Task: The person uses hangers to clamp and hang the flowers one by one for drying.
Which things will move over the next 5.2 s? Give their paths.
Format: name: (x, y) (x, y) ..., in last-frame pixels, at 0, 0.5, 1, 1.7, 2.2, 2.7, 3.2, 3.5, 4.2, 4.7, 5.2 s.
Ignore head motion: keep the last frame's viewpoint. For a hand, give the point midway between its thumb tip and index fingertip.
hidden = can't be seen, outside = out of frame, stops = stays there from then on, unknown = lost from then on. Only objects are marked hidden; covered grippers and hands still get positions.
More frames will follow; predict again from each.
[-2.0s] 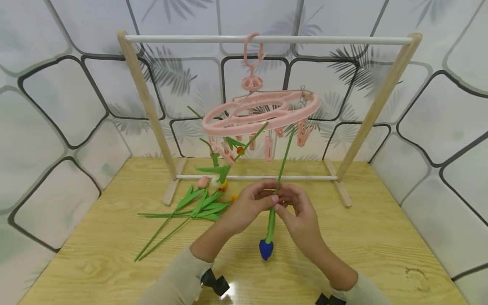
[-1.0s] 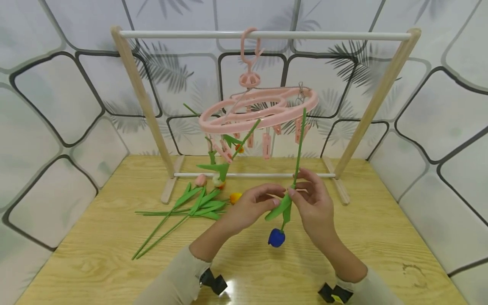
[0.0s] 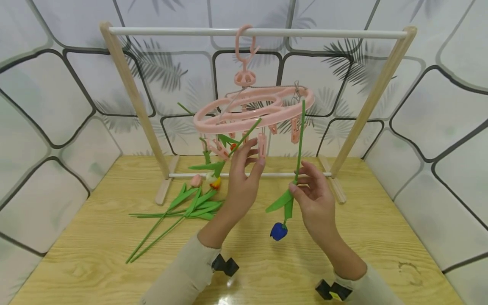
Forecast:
blue tulip: (295, 182) (290, 177) (291, 174) (291, 162) (289, 158) (292, 154) (293, 154) (293, 154) (294, 153) (273, 156) (273, 156)
left hand: (261, 148) (262, 140) (268, 142) (269, 148) (269, 148) (272, 150) (273, 151) (274, 152) (284, 159) (240, 150) (217, 131)
right hand: (295, 174) (291, 168) (291, 166) (291, 155) (288, 152) (289, 151) (290, 151) (290, 152) (292, 151) (291, 151) (303, 149)

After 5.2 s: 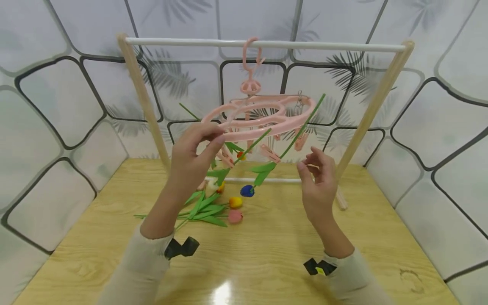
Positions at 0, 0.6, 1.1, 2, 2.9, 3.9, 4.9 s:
pale pink tulip: (185, 204) (185, 204) (185, 204) (185, 204) (185, 204) (164, 222) (178, 222)
left hand: (224, 137) (188, 152) (163, 173) (165, 200) (167, 216) (166, 222) (179, 219)
right hand: (305, 156) (319, 126) (309, 120) (296, 132) (273, 142) (260, 140) (258, 140)

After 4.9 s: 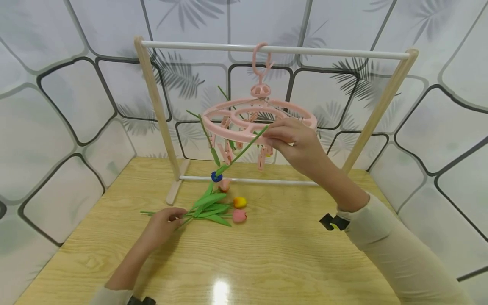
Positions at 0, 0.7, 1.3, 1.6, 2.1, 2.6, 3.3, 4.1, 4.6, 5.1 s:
pale pink tulip: (188, 213) (227, 209) (250, 205) (260, 205) (266, 204) (269, 201) (277, 202) (287, 199) (282, 199) (280, 197)
left hand: (184, 216) (220, 215) (243, 210) (251, 209) (260, 208) (262, 202) (271, 207) (280, 208) (280, 206) (279, 204)
right hand: (264, 140) (274, 133) (312, 152) (284, 190) (266, 206) (267, 207) (272, 207) (286, 198) stops

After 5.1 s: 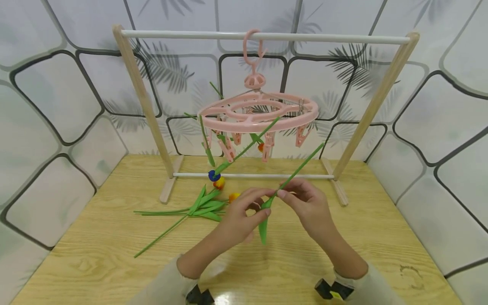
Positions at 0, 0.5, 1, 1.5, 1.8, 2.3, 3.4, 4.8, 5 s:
pale pink tulip: (274, 195) (271, 196) (266, 197) (263, 197) (260, 192) (258, 189) (263, 175) (263, 172) (264, 169)
left hand: (274, 201) (272, 199) (269, 198) (267, 196) (265, 190) (264, 185) (268, 168) (265, 166) (260, 167)
right hand: (279, 191) (277, 191) (285, 179) (282, 152) (267, 144) (263, 145) (271, 147) stops

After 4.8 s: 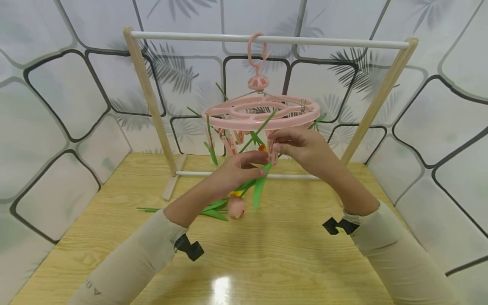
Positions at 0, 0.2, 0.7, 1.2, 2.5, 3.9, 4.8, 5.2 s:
pale pink tulip: (270, 164) (270, 162) (243, 160) stops
red and yellow tulip: (189, 212) (189, 212) (189, 212) (189, 212) (189, 212) (188, 217) (205, 218) (230, 219)
left hand: (268, 163) (264, 164) (257, 172) (248, 185) (189, 198) (184, 219) (201, 221) (226, 220)
right hand: (271, 143) (271, 143) (273, 146) (302, 140) (311, 120) (307, 127) (296, 132) (289, 135)

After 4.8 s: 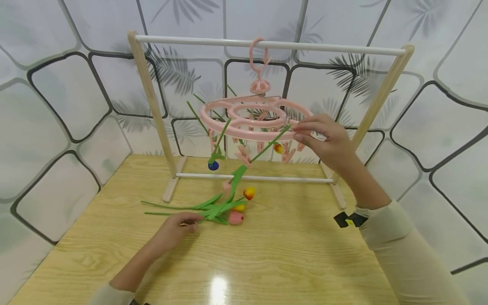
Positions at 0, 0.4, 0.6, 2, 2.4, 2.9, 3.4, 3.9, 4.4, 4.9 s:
red and yellow tulip: (204, 219) (230, 220) (241, 216) (261, 195) (268, 192) (267, 194) (267, 196) (277, 187) (296, 180) (282, 187)
left hand: (201, 222) (225, 221) (235, 220) (259, 196) (262, 194) (261, 196) (262, 197) (267, 194) (267, 193) (275, 191)
right hand: (295, 135) (288, 138) (284, 139) (288, 162) (273, 186) (268, 196) (267, 198) (280, 190) (295, 187) (279, 184)

